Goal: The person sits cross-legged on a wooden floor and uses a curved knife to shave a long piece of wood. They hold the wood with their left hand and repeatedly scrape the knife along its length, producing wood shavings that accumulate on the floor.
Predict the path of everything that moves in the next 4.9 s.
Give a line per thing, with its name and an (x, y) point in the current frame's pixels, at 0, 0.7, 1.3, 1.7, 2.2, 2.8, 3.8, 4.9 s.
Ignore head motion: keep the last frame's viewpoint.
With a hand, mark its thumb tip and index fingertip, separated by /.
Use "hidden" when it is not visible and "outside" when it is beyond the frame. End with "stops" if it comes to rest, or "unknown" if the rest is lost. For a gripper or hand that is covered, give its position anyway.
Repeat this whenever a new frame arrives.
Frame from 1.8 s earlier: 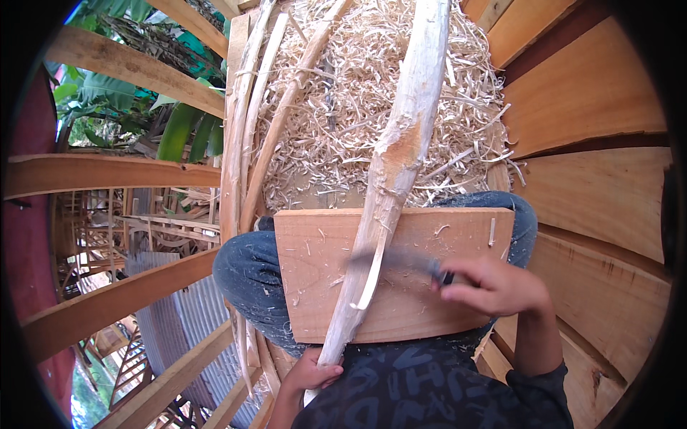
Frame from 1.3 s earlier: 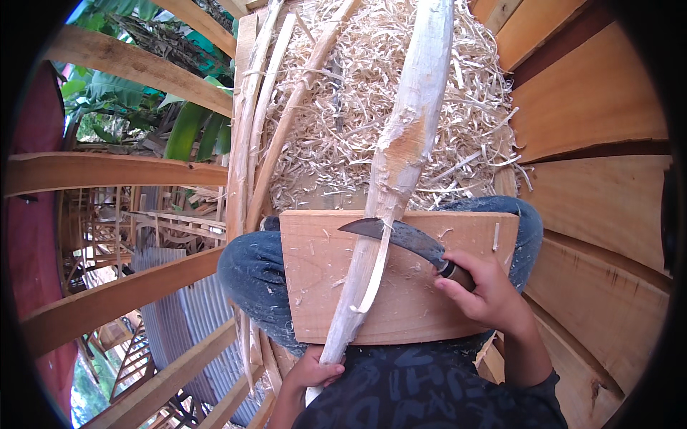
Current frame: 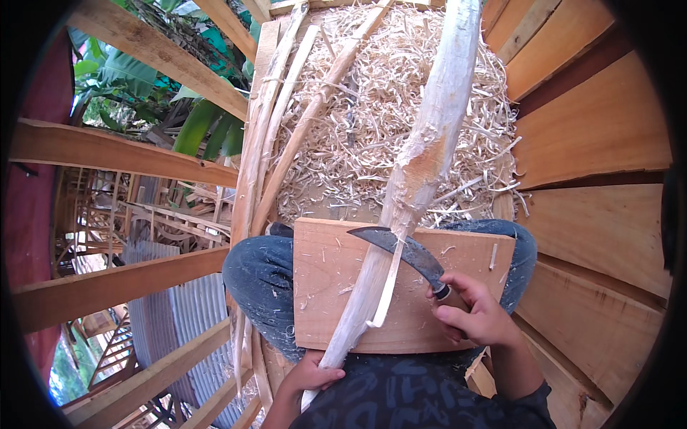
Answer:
curved knife with dark handle: (416, 255) (395, 268) (420, 247) (389, 279) (398, 265) (417, 238) (415, 231) (418, 224)
long pale wooden stick with a knot: (410, 190) (408, 188) (412, 182) (409, 180) (412, 182) (415, 179) (415, 176) (426, 170)
right hand: (436, 311)/(429, 293) (417, 303)/(422, 279) (428, 295)/(432, 278) (408, 323)/(407, 304) (418, 310)/(414, 299) (427, 289)/(436, 266) (431, 284)/(426, 276) (423, 283)/(421, 270)

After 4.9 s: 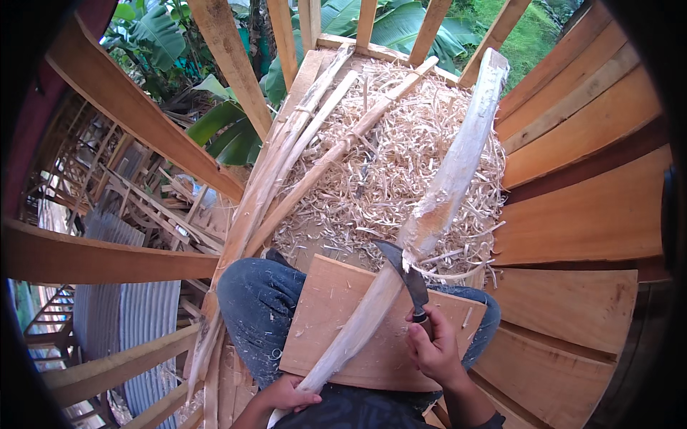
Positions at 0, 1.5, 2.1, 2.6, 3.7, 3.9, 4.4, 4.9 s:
curved knife with dark handle: (412, 280) (367, 300) (406, 281) (363, 340) (422, 276) (357, 349) (486, 249) (369, 325)
long pale wooden stick with a knot: (420, 234) (378, 222) (397, 226) hidden (410, 227) (387, 232) (366, 226) (374, 226)
left hand: (320, 398)/(316, 397) (308, 390)/(305, 386) (309, 397)/(309, 391) unknown
right hand: (409, 329)/(407, 318) (372, 333)/(376, 314) (396, 332)/(391, 330) (373, 366)/(368, 353) (417, 317)/(413, 307) (378, 368)/(372, 359) (467, 284)/(455, 278) (387, 354)/(379, 337)

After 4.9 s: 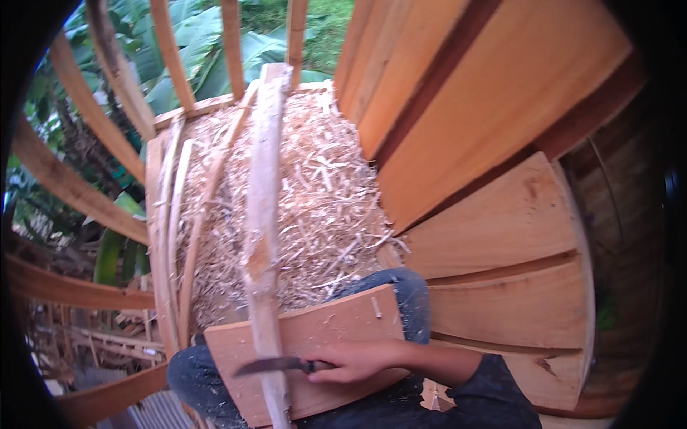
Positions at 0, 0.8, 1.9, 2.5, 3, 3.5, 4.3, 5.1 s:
curved knife with dark handle: (284, 364) (302, 387) (321, 333) (270, 360) (266, 371) (265, 378) (268, 383) (293, 390)
long pale wooden stick with a knot: (261, 270) (244, 279) (296, 260) (301, 276) (304, 282) (302, 291) (305, 290) (272, 296)
left hand: outside/(294, 428) outside outside outside unknown
right hand: (315, 380)/(302, 368) (332, 390)/(318, 382) (339, 357)/(343, 342) (292, 372)/(291, 352) (290, 380)/(296, 365) (289, 386)/(294, 370) (293, 389)/(296, 374) (314, 399)/(323, 390)

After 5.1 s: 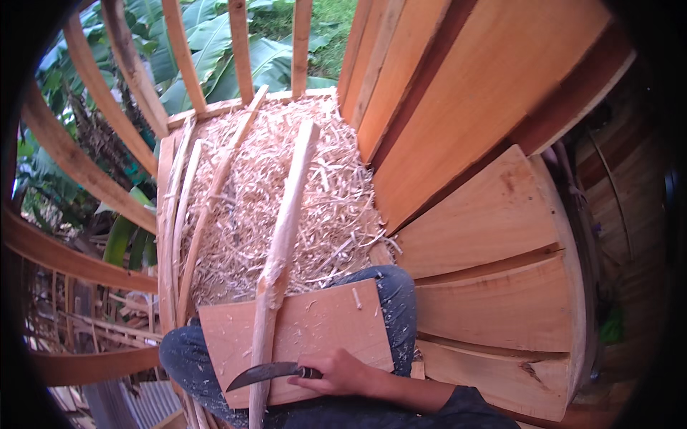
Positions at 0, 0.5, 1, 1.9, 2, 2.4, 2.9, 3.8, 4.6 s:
curved knife with dark handle: (277, 370) (281, 380) (282, 382) (286, 372) (302, 342) (278, 343) (278, 320) (273, 370) (267, 366)
long pale wooden stick with a knot: (272, 285) (250, 278) (298, 279) (346, 283) (347, 284) (286, 279) (272, 253) (310, 263) (290, 268)
left hand: outside (264, 422)/(255, 417) outside (284, 427)/outside (283, 428)/outside (275, 421)/(270, 418) (268, 406)/(259, 398) (283, 419)/(275, 420) (281, 417)/(275, 416)
right hand: (295, 381)/(306, 374) (294, 389)/(302, 379) (299, 389)/(310, 377) (305, 358)/(317, 346) (303, 344)/(316, 334) (297, 357)/(309, 347) (291, 345)/(298, 335) (299, 364)/(298, 354) (292, 361)/(290, 357)

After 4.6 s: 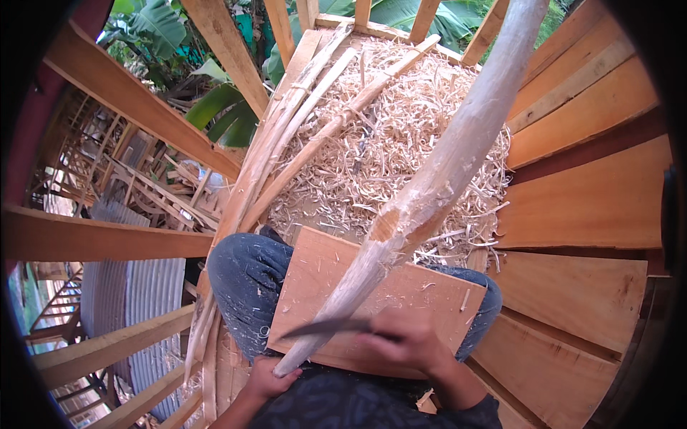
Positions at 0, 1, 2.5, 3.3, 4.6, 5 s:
curved knife with dark handle: (340, 326) (443, 302) (416, 335) (455, 311) (511, 271) (520, 270)
long pale wooden stick with a knot: (399, 225) (381, 190) (448, 249) (448, 245) (497, 263) (501, 275)
left hand: (303, 370)/(295, 366) (306, 366)/(289, 366) (318, 380)/(295, 369) (316, 379)/(292, 373) (325, 378)/(320, 367) (324, 379)/(317, 367)
right hand: (372, 333)/(373, 328) (448, 322)/(455, 318) (406, 346)/(431, 344) (456, 326)/(467, 332) (489, 286)/(500, 302) (490, 296)/(503, 314)

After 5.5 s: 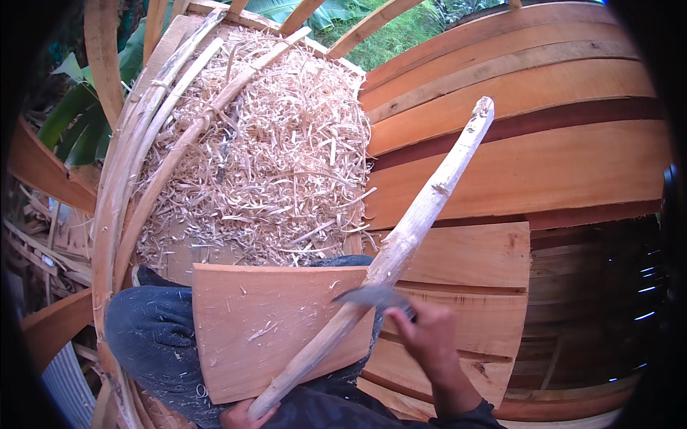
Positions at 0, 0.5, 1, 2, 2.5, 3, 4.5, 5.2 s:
curved knife with dark handle: (382, 297) (349, 296) (333, 304) (306, 270) (301, 280) (299, 287) (294, 295) (304, 276)
long pale wooden stick with a knot: (389, 262) (365, 258) (330, 235) (268, 237) (278, 237) (279, 239) (269, 235) (293, 240)
left hand: (271, 407)/(255, 397) (265, 405)/(249, 397) (273, 401)/(256, 394) (242, 422)/(226, 420) (244, 420)/(228, 419) (244, 420)/(228, 420) (240, 412)/(221, 408) (238, 409)/(220, 404)
right hand: (373, 319)/(399, 324) (366, 317)/(382, 316) (345, 315)/(365, 312) (333, 293)/(325, 307) (330, 304)/(332, 319) (335, 305)/(337, 312) (329, 308)/(331, 316) (336, 292)/(344, 308)

